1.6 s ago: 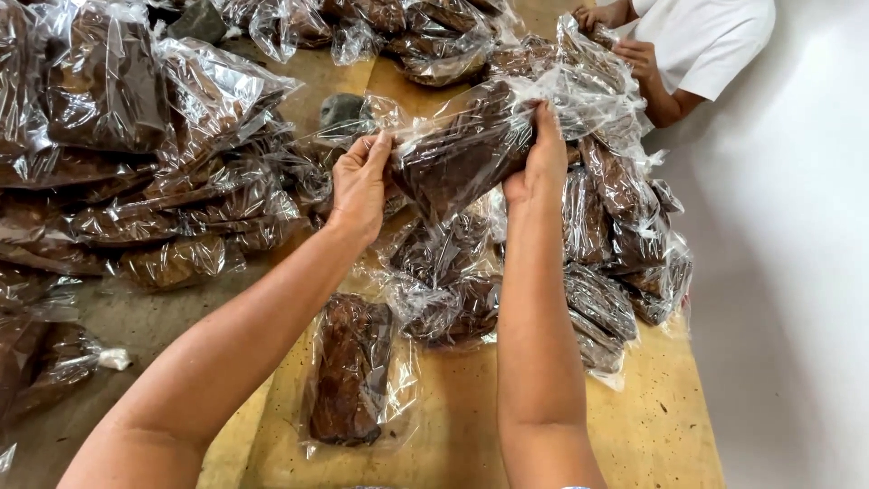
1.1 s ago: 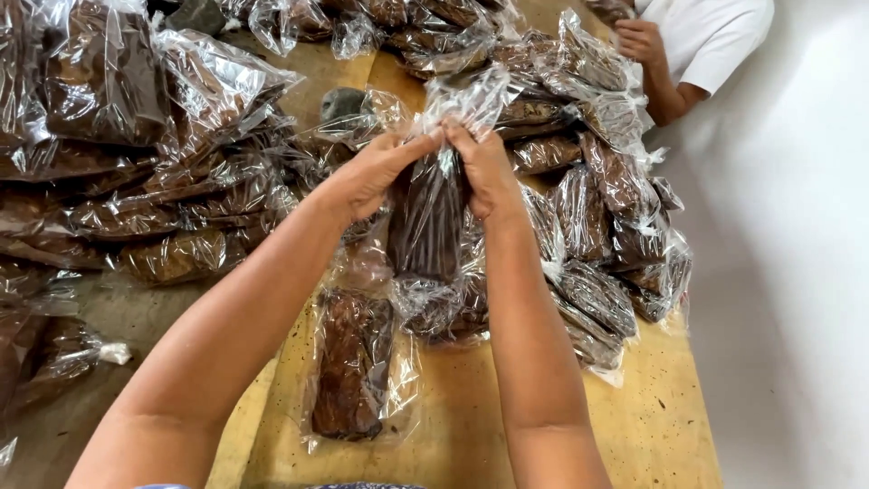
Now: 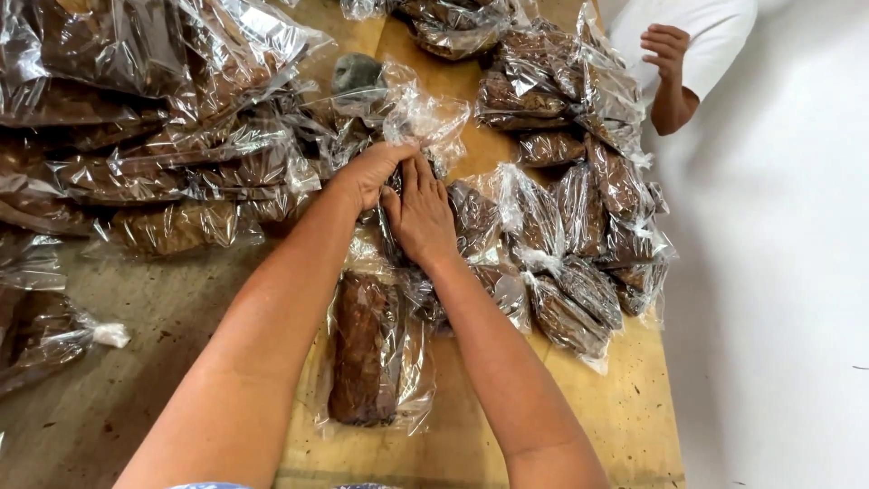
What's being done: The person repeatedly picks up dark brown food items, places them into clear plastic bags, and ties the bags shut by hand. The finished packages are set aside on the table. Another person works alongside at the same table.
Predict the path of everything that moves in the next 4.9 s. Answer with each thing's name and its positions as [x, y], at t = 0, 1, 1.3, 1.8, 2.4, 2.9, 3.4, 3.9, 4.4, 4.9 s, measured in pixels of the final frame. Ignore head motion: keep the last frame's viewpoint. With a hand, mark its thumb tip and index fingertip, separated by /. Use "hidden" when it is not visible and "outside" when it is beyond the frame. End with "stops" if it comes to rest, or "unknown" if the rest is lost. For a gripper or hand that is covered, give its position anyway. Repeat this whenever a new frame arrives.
clear bag of dark brown slabs: [402, 217] [400, 220] [392, 219] [392, 221] [392, 221] [390, 217] [397, 219] [399, 216] [445, 196] [452, 218]
left hand: [425, 148]/[418, 144] [416, 139]/[410, 141] [409, 135]/[409, 142] [402, 138]/[399, 146] [404, 138]/[406, 147] [400, 135]/[401, 145] [408, 133]/[408, 144] [413, 137]/[414, 147] [466, 115]/[460, 129] [515, 172]/[516, 154]
right hand: [381, 190]/[405, 155] [380, 189]/[403, 151] [378, 186]/[401, 150] [383, 188]/[405, 153] [383, 187]/[404, 151] [382, 186]/[404, 151] [387, 186]/[411, 151] [391, 190]/[416, 155] [490, 116]/[498, 100] [475, 130]/[474, 106]

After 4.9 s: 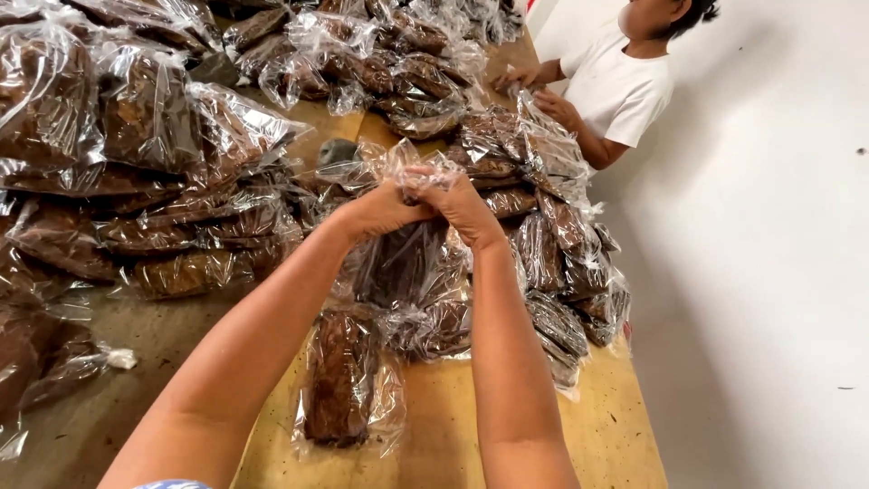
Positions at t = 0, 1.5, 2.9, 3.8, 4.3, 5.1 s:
clear bag of dark brown slabs: [401, 258] [394, 249] [439, 311] [450, 236] [432, 230] [428, 241]
left hand: [446, 217]/[449, 204] [445, 198]/[456, 204] [462, 220]/[474, 212] [464, 183]/[463, 166] [445, 152]/[449, 139] [448, 162]/[446, 156]
right hand: [411, 188]/[410, 170] [456, 214]/[385, 155] [459, 217]/[427, 216] [475, 165]/[479, 165] [450, 170]/[453, 158] [451, 172]/[450, 169]

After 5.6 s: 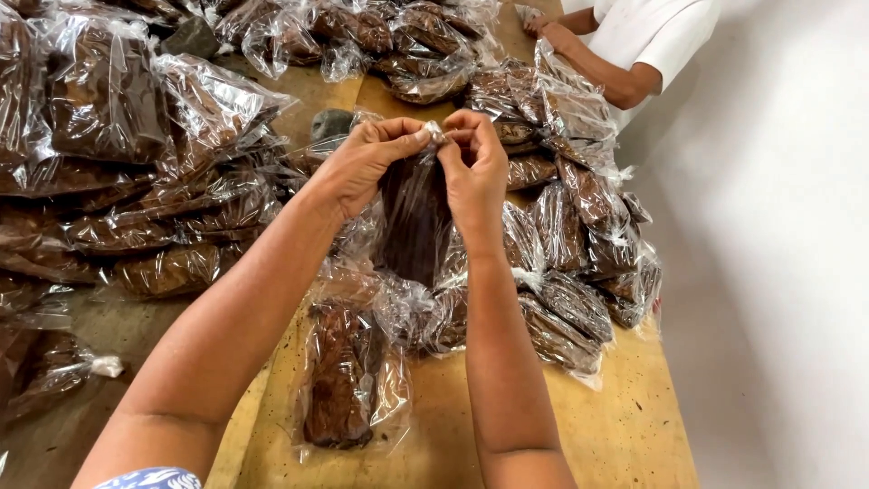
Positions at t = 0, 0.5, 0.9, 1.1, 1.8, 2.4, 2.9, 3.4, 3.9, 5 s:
clear bag of dark brown slabs: [414, 217] [408, 207] [406, 224] [412, 234] [405, 243] [237, 176] [123, 130] [140, 127] [112, 116] [112, 116]
clear bag of reddish-brown slabs: [337, 200] [337, 200] [337, 200] [337, 200] [337, 200] [337, 200] [337, 200] [337, 200] [363, 211] [391, 205]
left hand: [430, 136]/[429, 140] [434, 139]/[429, 136] [440, 144]/[448, 134] [445, 146]/[452, 135] [440, 163]/[449, 141] unknown
right hand: [438, 142]/[439, 128] [443, 148]/[434, 138] [448, 143]/[446, 141] [453, 135]/[450, 133] [454, 138]/[450, 129] [421, 214]/[423, 197] [421, 216]/[420, 206] [418, 212]/[422, 204] [423, 217]/[424, 206] [447, 152]/[440, 136]

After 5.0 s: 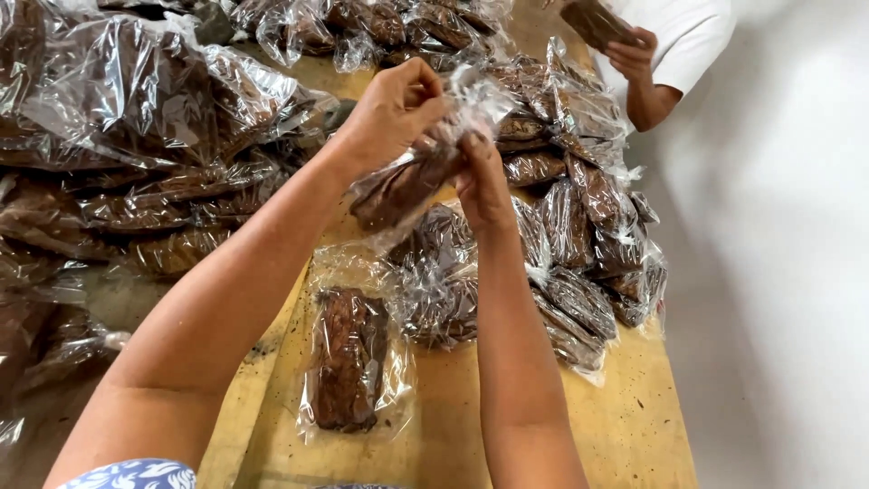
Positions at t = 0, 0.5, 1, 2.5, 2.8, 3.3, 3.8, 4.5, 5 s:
clear bag of reddish-brown slabs: [411, 179] [471, 168] [469, 198] [441, 196] [459, 153] [477, 125] [471, 156] [435, 211] [427, 182]
left hand: [446, 105]/[439, 107] [402, 99]/[411, 138] [456, 160]/[471, 193] [416, 198]/[415, 191] [396, 101]/[388, 133] [414, 136]/[408, 117] [419, 119]/[433, 97] [445, 200]/[431, 225] [433, 147]/[438, 161]
right hand: [460, 139]/[453, 124] [546, 135]/[533, 135] [547, 136]/[532, 136] [496, 211]/[490, 188] [486, 183]/[487, 153] [520, 163]/[520, 139] [514, 184]/[510, 161] [496, 195]/[476, 164] [532, 105]/[528, 93]

